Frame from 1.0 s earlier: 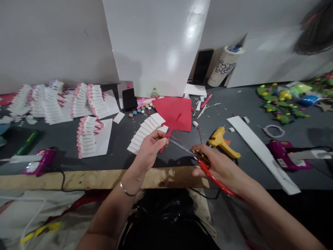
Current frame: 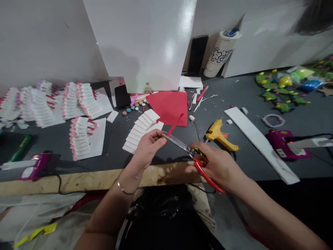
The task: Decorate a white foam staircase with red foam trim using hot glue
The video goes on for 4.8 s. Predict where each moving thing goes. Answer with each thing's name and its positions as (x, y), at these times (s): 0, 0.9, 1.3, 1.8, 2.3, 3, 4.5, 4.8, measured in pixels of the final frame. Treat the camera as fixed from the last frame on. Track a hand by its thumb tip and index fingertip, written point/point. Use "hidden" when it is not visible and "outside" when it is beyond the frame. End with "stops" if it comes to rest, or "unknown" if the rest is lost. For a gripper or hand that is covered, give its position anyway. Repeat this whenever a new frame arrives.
scissors with red and yellow handles: (194, 155) (194, 158) (194, 157) (199, 158) (202, 148) (194, 142) stops
long red foam strip: (174, 126) (178, 127) (180, 127) (187, 128) (152, 96) stops
small red foam piece: hidden hidden hidden hidden (158, 138) (155, 139) (156, 125) (156, 126)
left hand: (168, 139)/(166, 139) (171, 140)/(168, 141) (171, 140)/(169, 141) (177, 141)/(175, 141) (161, 134)/(158, 135) (155, 140)/(154, 138) (149, 128)/(146, 116) (150, 129)/(147, 116)
right hand: (185, 164)/(189, 152) (190, 170)/(187, 157) (191, 170)/(187, 158) (195, 171)/(193, 158) (193, 152)/(198, 145) (169, 142)/(167, 143) (157, 127)/(155, 126) (157, 127)/(155, 126)

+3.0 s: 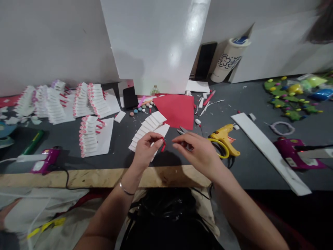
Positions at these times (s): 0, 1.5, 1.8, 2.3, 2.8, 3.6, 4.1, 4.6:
small red foam piece: (163, 140) (163, 127) stops
left hand: (163, 141)/(161, 139) (156, 129)/(153, 117) (157, 129)/(154, 117) (159, 126)/(159, 117) (159, 127)/(158, 116) (156, 129)/(156, 117) (157, 130)/(156, 117) (154, 129)/(153, 117)
right hand: (177, 144)/(174, 144) (163, 128)/(161, 127) stops

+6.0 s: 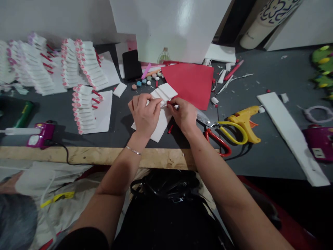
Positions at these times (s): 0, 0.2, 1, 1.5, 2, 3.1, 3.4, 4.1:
small red foam piece: (169, 103) (169, 103) (169, 102) (169, 103) (165, 103) (159, 105) (165, 106) (167, 110)
left hand: (159, 103)/(160, 102) (154, 101)/(156, 99) (153, 100)/(153, 98) (154, 100)/(155, 97) (165, 104)/(164, 105) (160, 103)/(158, 107) (165, 110)/(165, 106) (171, 112)/(165, 112)
right hand: (170, 105)/(168, 105) (170, 105)/(167, 105) (169, 105)/(168, 106) (169, 105)/(167, 105) (165, 105)/(164, 106) (212, 133)/(210, 126) (214, 134)/(211, 126) (203, 140)/(206, 125)

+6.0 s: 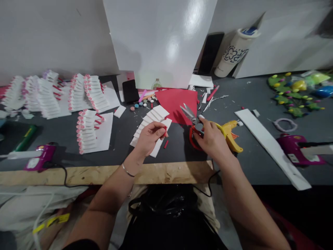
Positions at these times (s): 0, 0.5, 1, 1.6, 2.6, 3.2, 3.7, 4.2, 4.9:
small red foam piece: (165, 129) (166, 131) (166, 123) (164, 122) (163, 122) (162, 122) (162, 123) (163, 123) (159, 120)
left hand: (167, 130)/(164, 129) (168, 131)/(162, 129) (159, 125)/(154, 115) (155, 127)/(156, 114) (155, 127)/(157, 114) (155, 127)/(157, 115) (156, 127)/(156, 114) (156, 128)/(155, 114) (156, 129)/(149, 110)
right hand: (195, 133)/(198, 120) (167, 134)/(167, 134) (168, 126)/(166, 126) (166, 124)/(163, 123) (162, 123)/(160, 122) (162, 123)/(160, 123) (161, 124)/(161, 123) (162, 123)/(160, 123) (172, 126)/(167, 126)

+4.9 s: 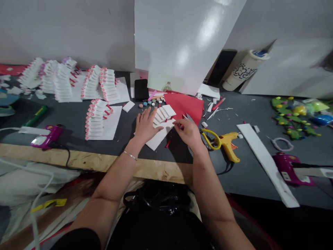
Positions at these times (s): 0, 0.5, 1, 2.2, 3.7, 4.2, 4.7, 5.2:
small red foam piece: (168, 144) (166, 144) (170, 125) (166, 124) (164, 120) (166, 119) (166, 122) (168, 122)
left hand: (160, 127)/(157, 109) (156, 125)/(152, 108) (158, 125)/(154, 110) (162, 125)/(164, 124) (156, 124)/(156, 112) (156, 124)/(155, 112) (164, 123)/(164, 122) (167, 125)/(164, 125)
right hand: (176, 127)/(172, 126) (170, 143)/(168, 143) (173, 127)/(172, 128) (173, 126)/(170, 123) (164, 122)/(162, 122) (166, 122)/(165, 122) (168, 125)/(166, 124) (200, 145)/(200, 140)

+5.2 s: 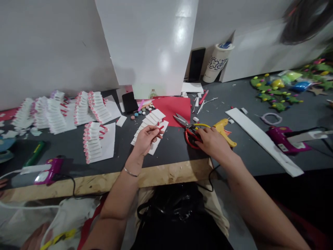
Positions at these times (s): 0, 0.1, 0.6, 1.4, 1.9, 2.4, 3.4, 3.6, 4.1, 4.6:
scissors with red and yellow handles: (191, 128) (189, 128) (205, 129) (187, 148) (187, 148) (186, 151) (198, 127) (195, 126) (198, 131) (198, 131)
small red foam piece: (161, 128) (160, 129) (174, 136) (164, 130) (166, 131) (167, 132) (168, 135) (167, 134) (158, 126) (157, 127)
left hand: (160, 131)/(157, 131) (160, 131)/(157, 131) (172, 138)/(171, 138) (165, 132)/(162, 132) (168, 134)/(164, 135) (168, 135)/(166, 135) (167, 135)/(166, 134) (165, 134)/(166, 134) (150, 129)/(144, 120) (150, 134)/(146, 121)
right hand: (197, 140)/(196, 135) (196, 138)/(194, 133) (204, 139)/(202, 127) (180, 152)/(186, 144) (179, 152)/(185, 146) (179, 154)/(183, 149) (196, 136)/(199, 126) (185, 134)/(184, 130) (159, 130)/(157, 130) (156, 130)/(155, 129)

